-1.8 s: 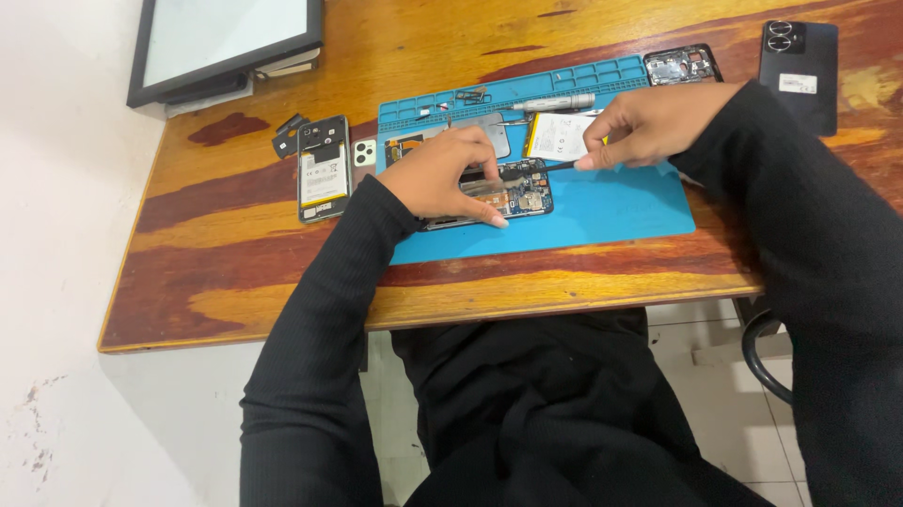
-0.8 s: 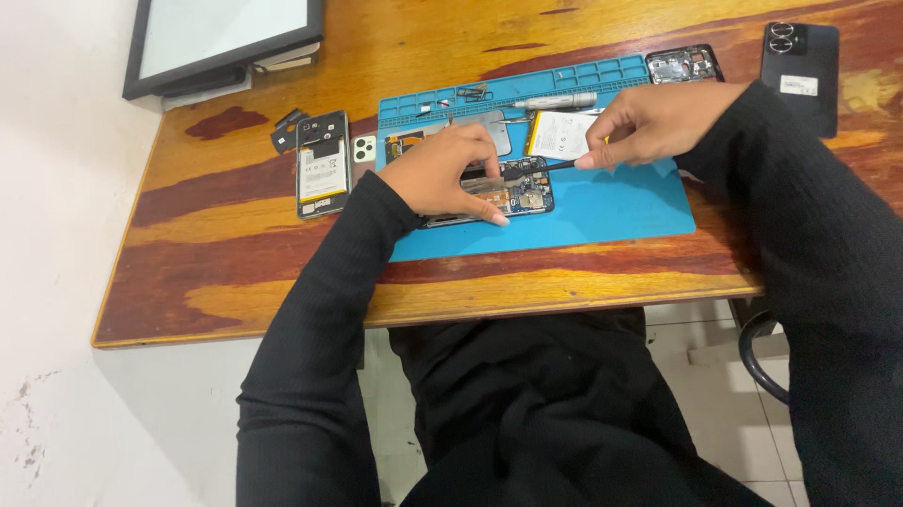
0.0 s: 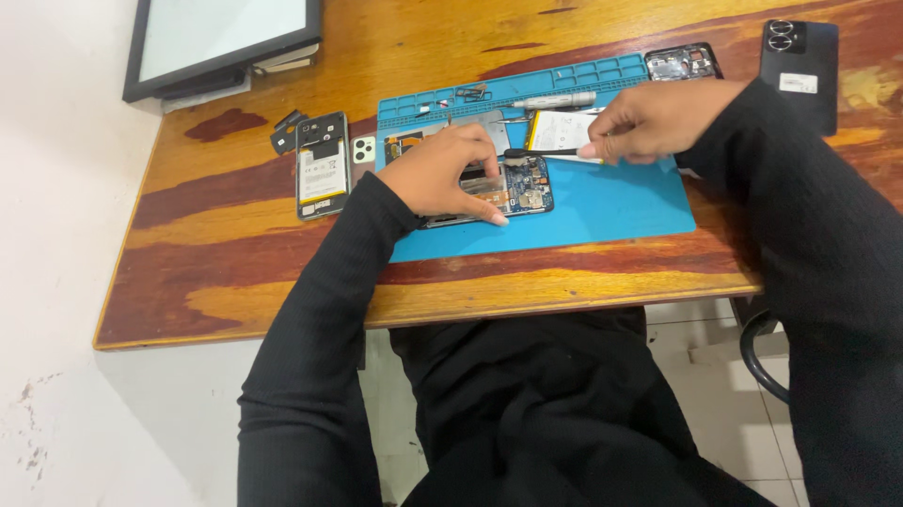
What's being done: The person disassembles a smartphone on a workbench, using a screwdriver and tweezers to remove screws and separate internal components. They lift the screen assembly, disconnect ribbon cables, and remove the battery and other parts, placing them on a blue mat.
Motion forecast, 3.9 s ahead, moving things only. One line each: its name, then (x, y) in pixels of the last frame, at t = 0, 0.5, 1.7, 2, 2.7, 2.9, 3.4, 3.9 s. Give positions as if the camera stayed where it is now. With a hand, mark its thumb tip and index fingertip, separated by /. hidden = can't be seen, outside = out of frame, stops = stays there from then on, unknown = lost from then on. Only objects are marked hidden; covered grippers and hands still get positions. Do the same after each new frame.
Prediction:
black cleaning brush: (571, 152) (581, 183) (568, 183) (592, 157) (569, 173) (594, 164) (576, 176) (571, 173)
left hand: (499, 227)/(485, 184) (498, 226)/(484, 186) (491, 185)/(512, 179) (482, 184)/(532, 178) (497, 189)/(531, 178) (502, 198)/(530, 176) stops
right hand: (580, 158)/(614, 173) (594, 197)/(637, 199) (584, 187)/(612, 184) (613, 158)/(644, 144) (586, 180)/(610, 175) (616, 173)/(643, 158) (592, 180)/(618, 168) (590, 176)/(613, 160)

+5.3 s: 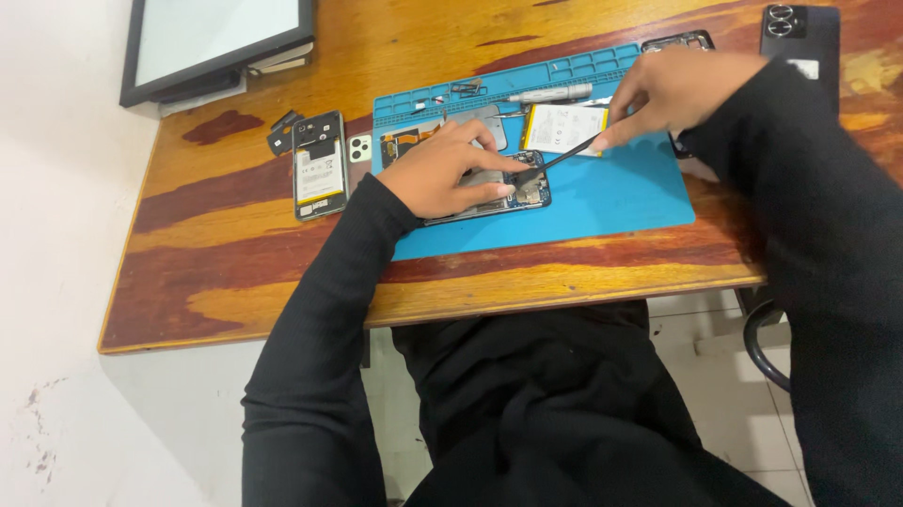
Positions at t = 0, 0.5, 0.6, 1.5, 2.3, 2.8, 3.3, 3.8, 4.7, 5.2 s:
black cleaning brush: (576, 149) (574, 147) (564, 154) (578, 143) (588, 138) (600, 129) (586, 132) (571, 137) (560, 141) (561, 153)
left hand: (506, 194)/(525, 169) (505, 209)/(521, 167) (504, 209)/(518, 167) (502, 208)/(504, 167) (504, 208)/(510, 157) (502, 209)/(523, 165) (504, 208)/(515, 163) (506, 210)/(504, 169) (504, 209)/(497, 144) (503, 208)/(498, 155)
right hand: (602, 155)/(623, 124) (603, 152)/(625, 120) (592, 162)/(614, 141) (604, 149)/(629, 120) (614, 145)/(647, 131) (628, 135)/(658, 107) (612, 138)/(642, 114) (593, 144)/(609, 131) (578, 152)/(603, 133) (585, 163)/(609, 148)

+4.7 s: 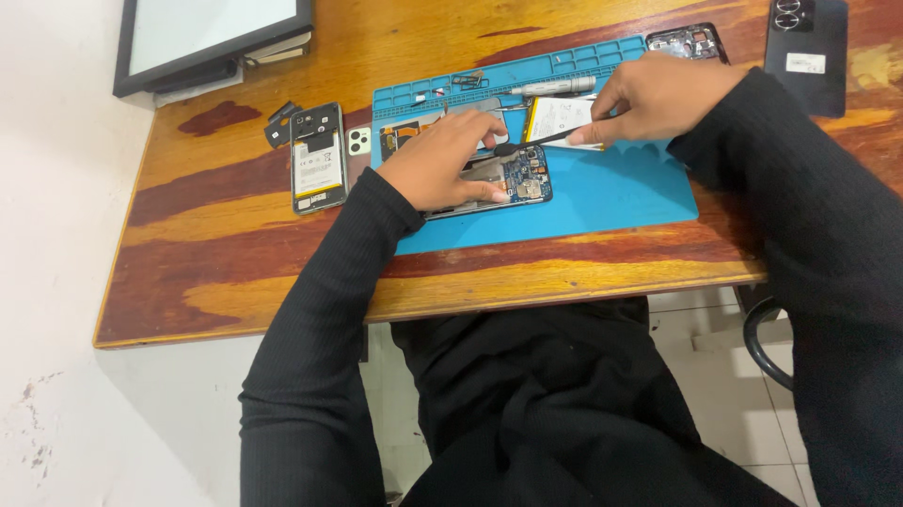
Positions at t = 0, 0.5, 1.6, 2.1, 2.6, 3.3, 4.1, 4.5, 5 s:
black cleaning brush: (562, 135) (562, 147) (567, 157) (576, 156) (584, 158) (574, 160) (582, 156) (574, 157) (566, 169)
right hand: (580, 146)/(605, 127) (586, 158)/(611, 142) (584, 155)/(630, 136) (596, 156)/(648, 140) (599, 158)/(650, 146) (588, 161)/(627, 154) (598, 157)/(643, 149) (589, 157)/(633, 155) (584, 169)/(630, 151)

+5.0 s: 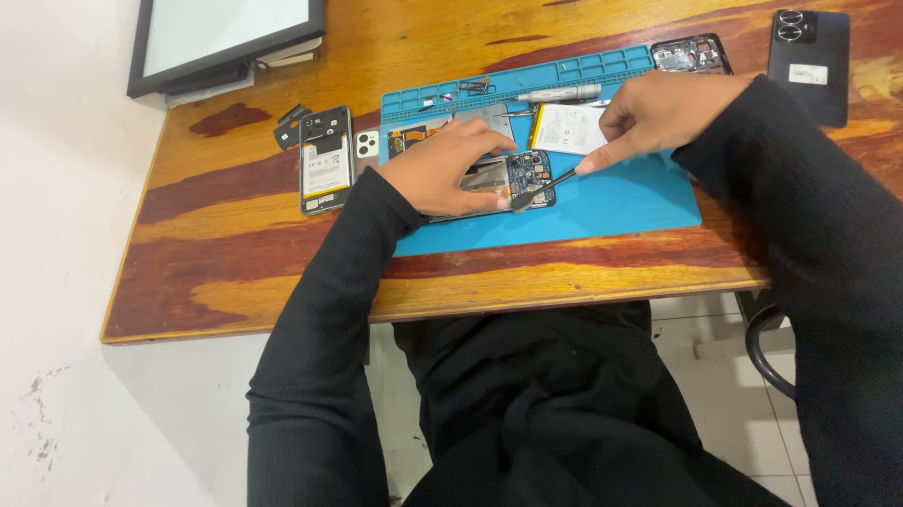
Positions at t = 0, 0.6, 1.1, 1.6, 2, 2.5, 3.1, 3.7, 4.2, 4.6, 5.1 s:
black cleaning brush: (570, 175) (578, 169) (573, 164) (586, 161) (583, 167) (592, 164) (593, 159) (563, 177) (562, 176) (562, 176) (563, 166)
left hand: (505, 206)/(510, 147) (503, 209)/(508, 152) (502, 209)/(509, 152) (500, 208)/(507, 153) (500, 209)/(505, 154) (500, 211)/(517, 166) (503, 212)/(520, 175) (496, 227)/(509, 179) (500, 219)/(514, 169) (502, 220)/(509, 144) (506, 218)/(509, 150)
right hand: (588, 175)/(634, 158) (596, 171)/(641, 155) (591, 165)/(630, 148) (603, 163)/(650, 152) (602, 170)/(640, 142) (608, 166)/(655, 150) (612, 163)/(660, 147) (576, 180)/(629, 167) (579, 183)/(620, 165) (583, 181)/(626, 169) (581, 171)/(620, 151)

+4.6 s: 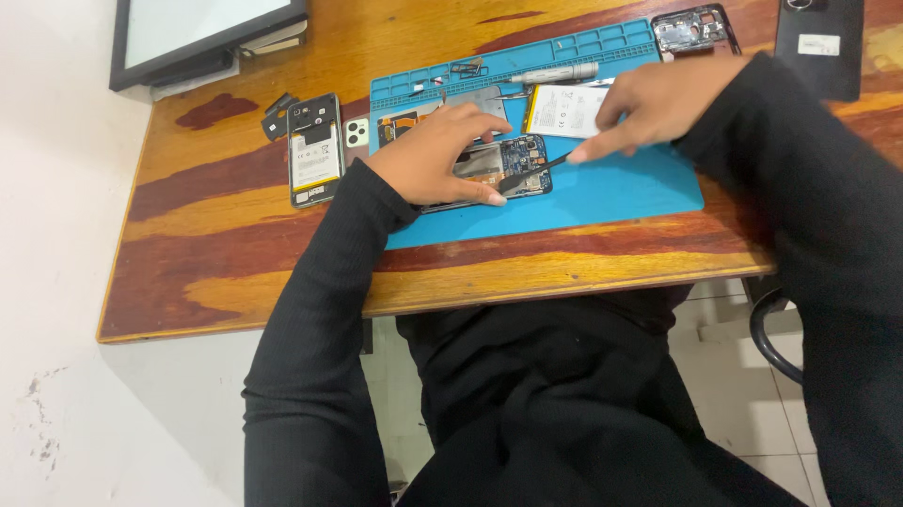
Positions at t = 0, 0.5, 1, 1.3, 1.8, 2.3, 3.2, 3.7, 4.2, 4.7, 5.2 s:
black cleaning brush: (560, 161) (559, 151) (566, 128) (607, 44) (580, 77) (556, 147) stops
opened phone chassis with circuit board: (485, 173) (489, 173) (493, 172) (492, 169) (480, 147) (460, 111) (459, 122) (466, 119) stops
metal tweezers: (564, 85) (564, 85) (564, 85) (564, 85) (564, 85) (564, 85) (576, 85) (598, 6) (629, 42) (616, 54) (552, 61)
left hand: (499, 207)/(506, 128) (504, 205)/(506, 135) (517, 200)/(506, 125) (548, 182)/(504, 130) (532, 139)/(499, 126) (461, 54)/(469, 60) (465, 65)/(469, 57) (462, 52)/(470, 4) (455, 58)/(496, 21) (460, 60)/(492, 19) (437, 53)/(496, 28)
right hand: (582, 164)/(626, 151) (580, 154)/(620, 133) (596, 150)/(633, 118) (640, 66)/(673, 43) (607, 100)/(631, 77) (602, 147)/(613, 124) (626, 75)/(620, 61) outside outside/(648, 2) outside/(628, 15) (603, 23)/(589, 38)

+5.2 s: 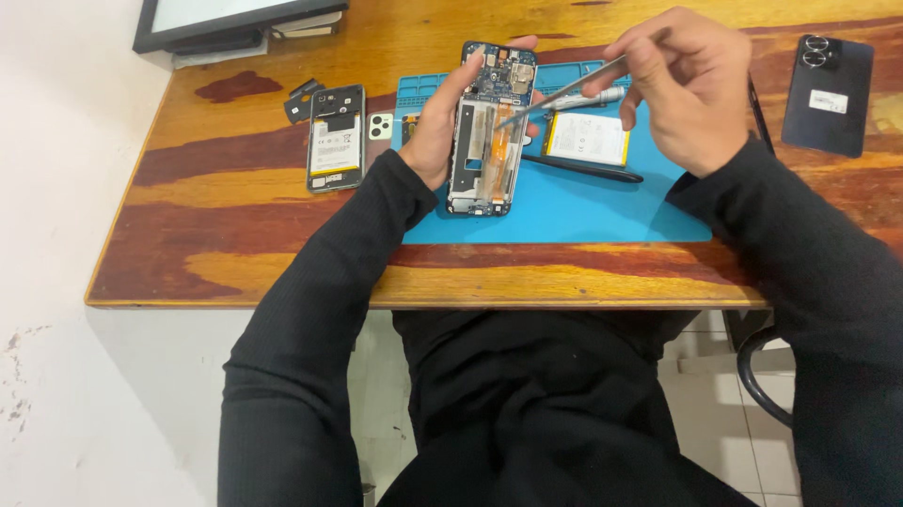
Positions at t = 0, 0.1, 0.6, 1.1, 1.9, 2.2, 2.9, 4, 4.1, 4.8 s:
opened phone chassis with circuit board: (491, 130) (490, 131) (487, 132) (486, 133) (493, 131) (494, 131) (488, 128) (463, 191) (464, 192) (472, 200)
metal tweezers: (581, 82) (574, 81) (554, 84) (626, 72) (598, 128) (590, 139) (583, 157) (608, 97) (603, 94) (584, 103)
left hand: (468, 59)/(527, 43) (468, 63)/(525, 43) (485, 100)/(522, 45) (485, 115)/(518, 54) (452, 52)/(526, 43) (443, 44)/(532, 45) (450, 50)/(496, 34) (446, 231)/(468, 143) (451, 242)/(483, 165) (474, 253)/(490, 188)
right hand: (634, 53)/(617, 65) (625, 56)/(607, 59) (599, 66)/(579, 72) (674, 7)/(658, 45) (589, 134)/(603, 119) (574, 156)/(577, 141) (593, 165)/(587, 137) (593, 108)/(607, 91) (592, 103)/(612, 87) (574, 120)/(589, 101)

